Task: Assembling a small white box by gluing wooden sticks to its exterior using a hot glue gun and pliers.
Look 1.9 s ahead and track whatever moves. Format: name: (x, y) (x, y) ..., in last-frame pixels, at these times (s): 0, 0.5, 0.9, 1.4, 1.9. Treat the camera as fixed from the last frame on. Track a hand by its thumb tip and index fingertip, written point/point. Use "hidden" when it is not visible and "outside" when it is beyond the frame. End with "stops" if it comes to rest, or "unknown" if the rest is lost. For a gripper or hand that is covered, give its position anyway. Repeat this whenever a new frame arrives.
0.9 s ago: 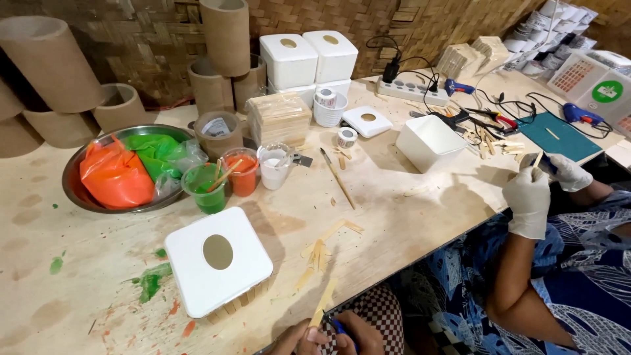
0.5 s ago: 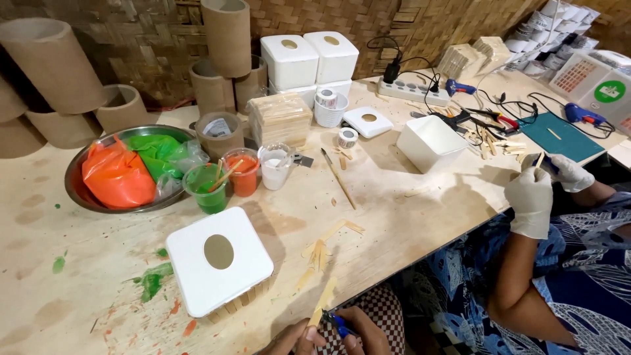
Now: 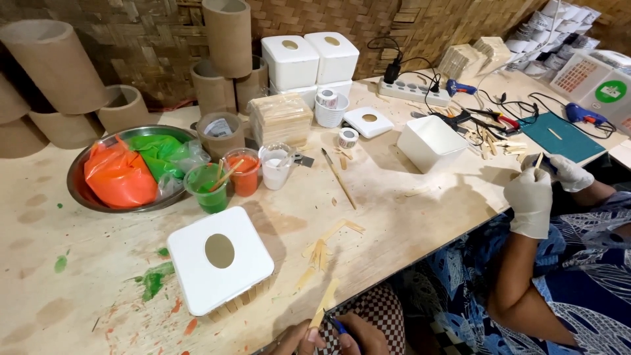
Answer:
blue-handled cutting pliers: (338, 326) (333, 324) (352, 307) (347, 295) (358, 301)
flat wooden stick: (323, 305) (321, 301) (316, 296) (305, 294) (307, 276)
left hand: (310, 327)/(320, 331) (308, 325)/(324, 330) (307, 319)/(318, 329) (291, 316)/(311, 310) (299, 317)/(306, 314)
right hand: (341, 321)/(327, 339) (341, 322)/(322, 330) (364, 302)/(343, 312) (360, 283)/(322, 298) (345, 309)/(334, 303)

